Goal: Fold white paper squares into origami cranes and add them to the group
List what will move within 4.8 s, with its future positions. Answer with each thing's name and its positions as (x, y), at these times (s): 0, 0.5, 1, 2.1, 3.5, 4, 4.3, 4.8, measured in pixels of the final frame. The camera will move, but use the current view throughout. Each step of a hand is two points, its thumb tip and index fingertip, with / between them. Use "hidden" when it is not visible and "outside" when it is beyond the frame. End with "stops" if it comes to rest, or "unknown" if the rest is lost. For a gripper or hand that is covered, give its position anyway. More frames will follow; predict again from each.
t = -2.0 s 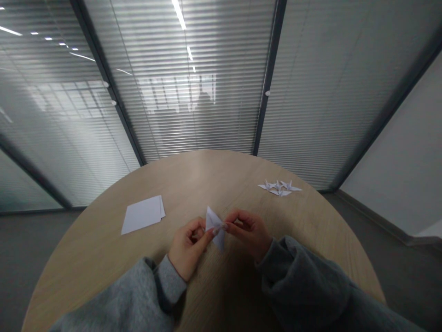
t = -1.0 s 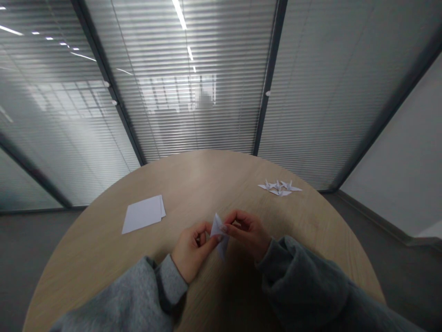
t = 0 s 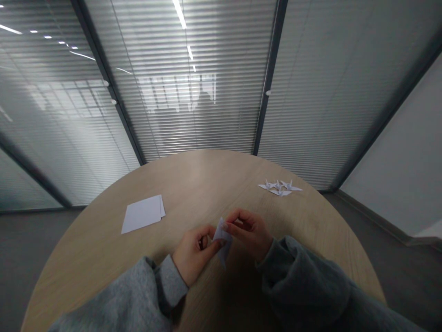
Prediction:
partly folded white origami paper: (222, 239) (224, 242) (225, 243) (219, 237) (224, 242) (226, 246) (226, 248) (229, 233)
left hand: (225, 240)/(220, 245) (226, 244)/(221, 250) (226, 243)/(221, 251) (224, 236)/(221, 243) (230, 240)/(228, 251) (231, 244)/(228, 258) (232, 244)/(229, 258) (233, 243)/(233, 251)
right hand: (223, 225)/(228, 227) (221, 225)/(222, 221) (223, 223)/(227, 230) (219, 227)/(225, 230) (223, 222)/(233, 236) (219, 227)/(229, 242) (223, 224)/(232, 242) (233, 212)/(235, 230)

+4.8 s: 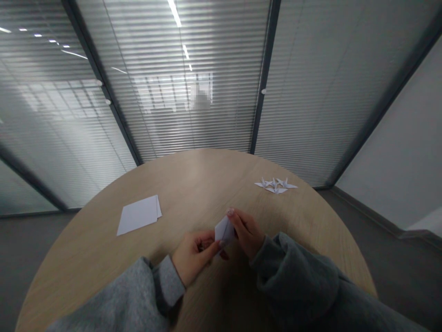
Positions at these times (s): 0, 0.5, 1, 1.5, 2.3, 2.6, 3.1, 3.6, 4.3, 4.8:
partly folded white origami paper: (224, 231) (222, 227) (225, 233) (225, 232) (225, 230) (225, 231) (227, 229) (219, 220) (220, 221) (215, 216)
left hand: (228, 241)/(229, 249) (226, 236)/(229, 241) (229, 242)/(229, 255) (229, 240)/(232, 250) (226, 237)/(227, 250) (226, 238)/(229, 250) (225, 236)/(226, 249) (216, 226)/(216, 239) (216, 228)/(217, 239) (210, 220)/(204, 235)
right hand: (228, 210)/(231, 228) (220, 218)/(222, 233) (224, 213)/(229, 231) (226, 209)/(229, 229) (217, 220)/(220, 231) (222, 212)/(220, 231) (232, 202)/(224, 229) (216, 219)/(217, 225) (231, 201)/(234, 220) (228, 219)/(217, 216)

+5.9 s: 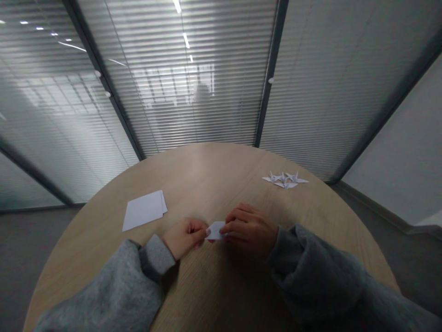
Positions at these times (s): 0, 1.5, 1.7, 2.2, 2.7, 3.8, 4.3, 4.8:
left hand: (213, 232)/(210, 245) (211, 236)/(212, 239) (210, 246)/(212, 246) (208, 244)/(209, 247) (206, 245)/(206, 247) (200, 249)/(207, 247) (230, 284)/(224, 254) (228, 280)/(224, 251)

